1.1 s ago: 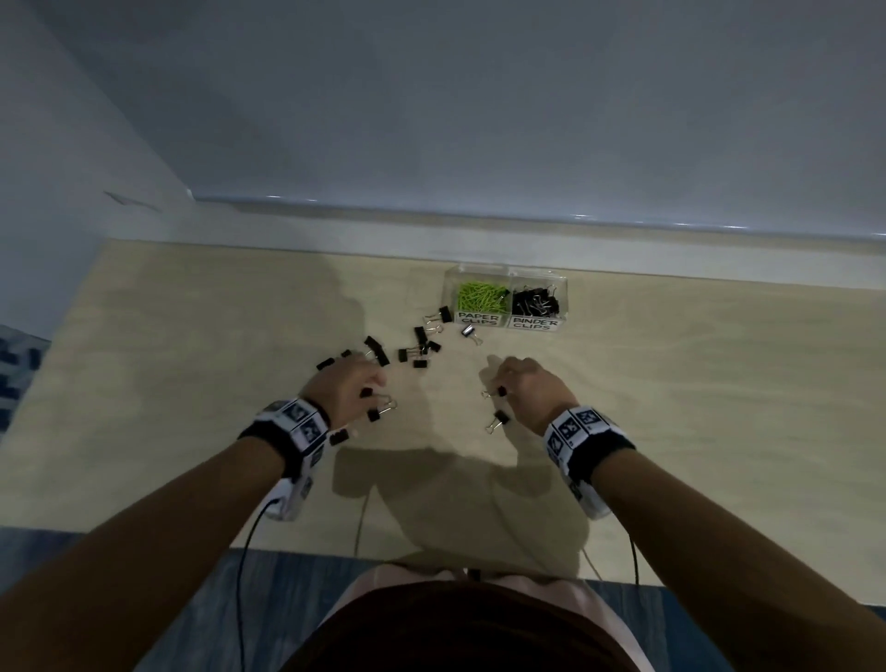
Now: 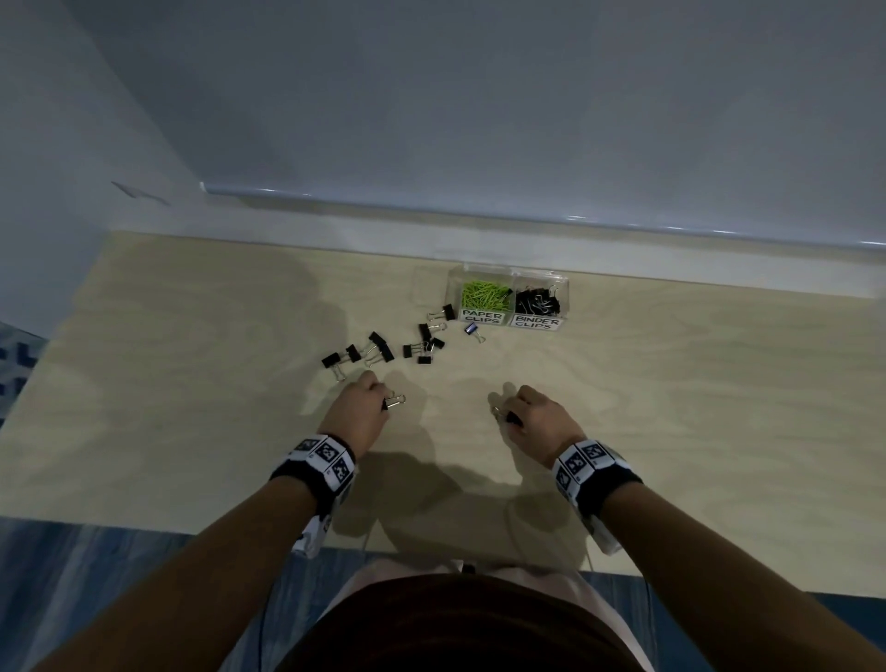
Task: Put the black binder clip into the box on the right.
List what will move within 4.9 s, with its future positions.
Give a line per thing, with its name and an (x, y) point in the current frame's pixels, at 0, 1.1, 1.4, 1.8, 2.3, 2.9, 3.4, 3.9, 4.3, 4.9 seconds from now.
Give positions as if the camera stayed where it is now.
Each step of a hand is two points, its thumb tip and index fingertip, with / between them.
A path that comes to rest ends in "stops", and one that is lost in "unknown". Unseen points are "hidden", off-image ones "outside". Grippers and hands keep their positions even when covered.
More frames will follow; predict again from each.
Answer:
black binder clip: (448, 312) (448, 312) (448, 312) (448, 312) (448, 312) (450, 313) (452, 315) (443, 356) stops
black binder clip: (386, 353) (386, 353) (386, 353) (386, 353) (386, 353) (386, 353) (395, 352) (405, 351) (417, 377) (483, 323)
black binder clip: (353, 353) (352, 353) (352, 353) (385, 373) (427, 382) hidden hidden hidden hidden hidden
black binder clip: (438, 344) (438, 344) (439, 353) (440, 366) (511, 370) (557, 287) hidden hidden hidden hidden
black binder clip: (407, 351) (407, 351) (407, 352) (460, 369) (460, 369) (460, 369) (460, 369) (460, 369) (474, 390) (510, 410)
left hand: (386, 405)/(389, 389) (384, 330)/(386, 322) (373, 387)/(346, 341) (394, 389)/(383, 370) (431, 389)/(428, 386) (536, 284)/(524, 278) (423, 350)/(453, 318) (421, 377)/(413, 336) (420, 385)/(418, 377) (491, 329)/(491, 322)
right hand: (509, 421)/(506, 411) (484, 334)/(468, 327) (421, 366)/(390, 331) (448, 376)/(435, 354) (502, 382)/(499, 381) (562, 296)/(555, 281) (480, 370)/(456, 339) (460, 391)/(456, 347) (476, 399)/(468, 385) (517, 419)/(514, 413)

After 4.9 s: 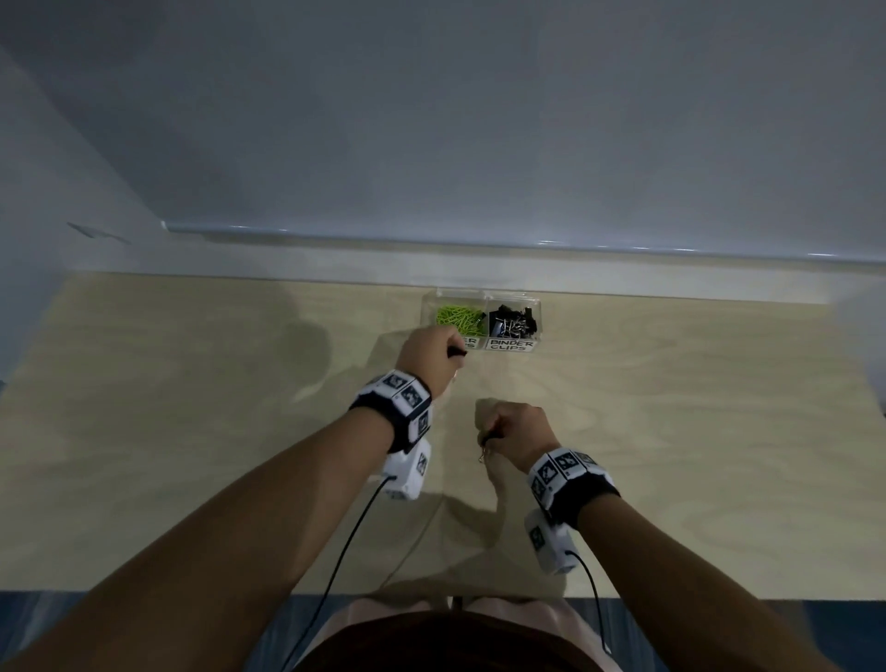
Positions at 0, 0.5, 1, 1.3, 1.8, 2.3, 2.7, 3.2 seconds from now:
black binder clip: (455, 352) (510, 313) hidden hidden hidden hidden hidden hidden
black binder clip: (489, 436) (529, 313) hidden hidden hidden hidden hidden hidden
black binder clip: (443, 407) (443, 407) (443, 407) (498, 441) hidden hidden hidden hidden
black binder clip: (413, 416) (413, 416) (413, 416) (413, 416) (414, 419) (439, 436) hidden hidden
left hand: (466, 356)/(465, 349) (496, 313)/(504, 298) (391, 405)/(432, 381) (403, 400)/(413, 390) (407, 439)/(398, 430) (379, 425)/(385, 411) (386, 412)/(393, 404) (509, 306)/(520, 297)
right hand: (497, 445)/(494, 439) (531, 318)/(533, 307) (508, 402)/(488, 394) (499, 446)/(493, 443) (418, 423)/(412, 414) (452, 459)/(436, 433) (475, 471)/(464, 432) (553, 339)/(546, 342)

